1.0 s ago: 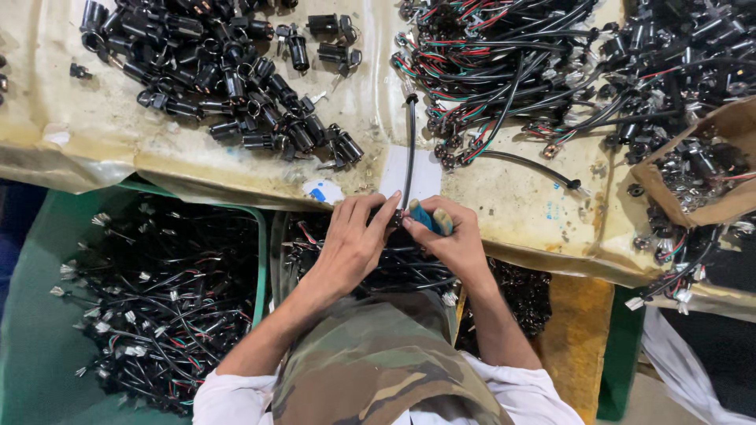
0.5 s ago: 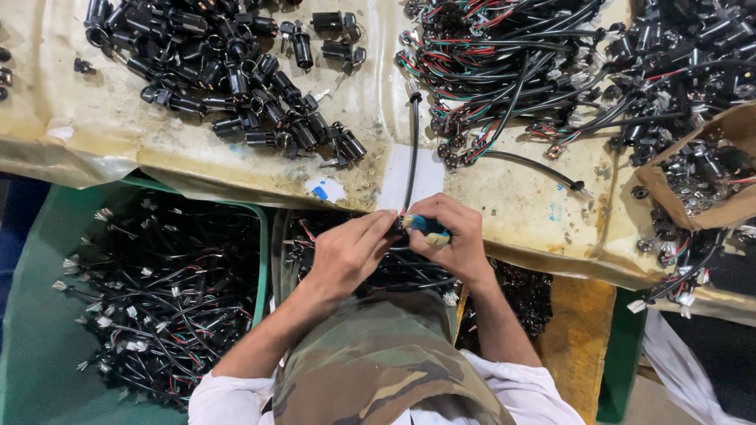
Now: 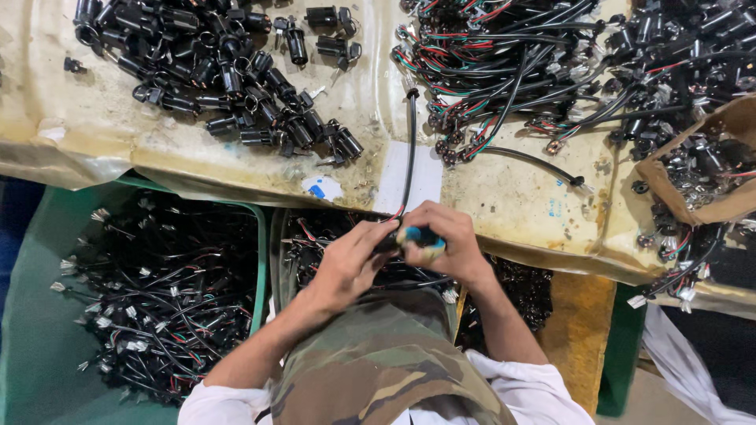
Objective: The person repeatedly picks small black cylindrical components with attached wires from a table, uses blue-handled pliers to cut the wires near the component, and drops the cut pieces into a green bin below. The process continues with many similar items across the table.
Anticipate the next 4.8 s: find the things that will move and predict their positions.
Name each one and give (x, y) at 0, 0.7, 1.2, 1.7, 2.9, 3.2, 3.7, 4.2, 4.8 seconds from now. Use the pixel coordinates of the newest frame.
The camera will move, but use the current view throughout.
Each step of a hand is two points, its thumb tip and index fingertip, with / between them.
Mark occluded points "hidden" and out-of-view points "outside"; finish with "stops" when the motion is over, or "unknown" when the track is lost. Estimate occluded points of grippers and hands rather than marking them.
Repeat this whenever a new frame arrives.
blue-handled pliers: (419, 240) (424, 301) (404, 219) (458, 264) (538, 235) (413, 44) (415, 180) (411, 178) (470, 205)
black sleeved wire harness: (411, 153) (418, 161) (424, 147) (411, 186) (431, 238) (413, 301) hidden hidden hidden
black cylindrical key switch: (387, 241) (321, 232) (358, 237) (385, 272) (385, 299) hidden hidden hidden hidden
black cylindrical key switch: (331, 46) (331, 46) (331, 46) (331, 46) (331, 46) (331, 46) (354, 110) (375, 168) (366, 219)
left hand: (388, 255)/(395, 222) (341, 239)/(321, 213) (355, 233)/(373, 236) (392, 280)/(402, 258) (394, 318)/(399, 293) (349, 310)/(395, 265) (343, 45)/(343, 26) (380, 165)/(389, 146) (384, 211)/(396, 195)
right hand: (407, 242)/(406, 227) (388, 320)/(401, 304) (393, 219)/(404, 210) (408, 276)/(424, 267) (513, 255)/(490, 252) (420, 57)/(424, 32) (414, 189)/(420, 167) (419, 190)/(421, 173) (440, 214)/(453, 205)

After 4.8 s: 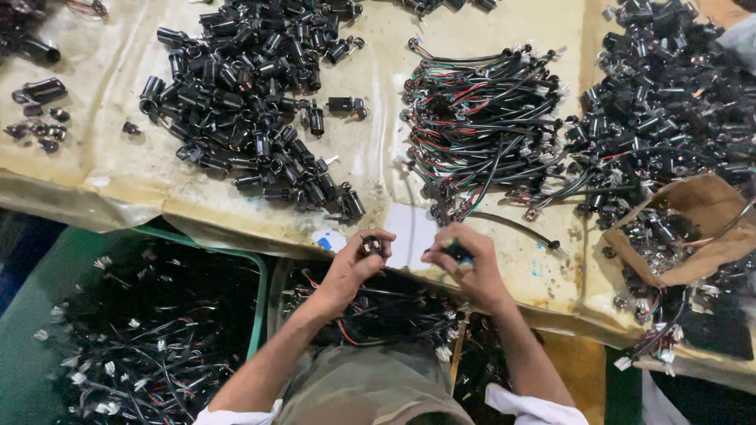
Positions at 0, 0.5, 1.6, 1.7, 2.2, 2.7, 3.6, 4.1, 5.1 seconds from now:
blue-handled pliers: (455, 250) (425, 295) (438, 151) (440, 146) (392, 227) (396, 234) (433, 299) (496, 301) (399, 230)
black cylindrical key switch: (372, 246) (394, 307) hidden hidden hidden hidden hidden hidden hidden
black cylindrical key switch: (340, 105) (340, 105) (340, 105) (340, 105) (337, 82) (368, 177) (399, 310) (414, 342) hidden
black cylindrical key switch: (351, 203) (351, 203) (351, 203) (351, 203) (351, 203) (351, 203) (351, 203) (351, 203) (356, 187)
black sleeved wire harness: (412, 227) (386, 220) (406, 321) (403, 318) hidden hidden hidden hidden hidden
black sleeved wire harness: hidden hidden hidden hidden (445, 177) (446, 182) (417, 232) (424, 268) hidden
left hand: (380, 252)/(391, 240) (403, 320)/(400, 304) (368, 341)/(385, 312) (356, 338)/(376, 299) (337, 90)/(338, 82) (385, 185)/(382, 168) (407, 329)/(406, 314) (426, 360)/(410, 339) (356, 200)/(368, 178)
right hand: (429, 259)/(440, 250) (406, 316)/(406, 294) (443, 170)/(454, 153) (447, 154)/(450, 133) (391, 242)/(394, 219) (393, 235)/(403, 223) (410, 318)/(410, 299) (525, 319)/(475, 326) (409, 240)/(405, 222)

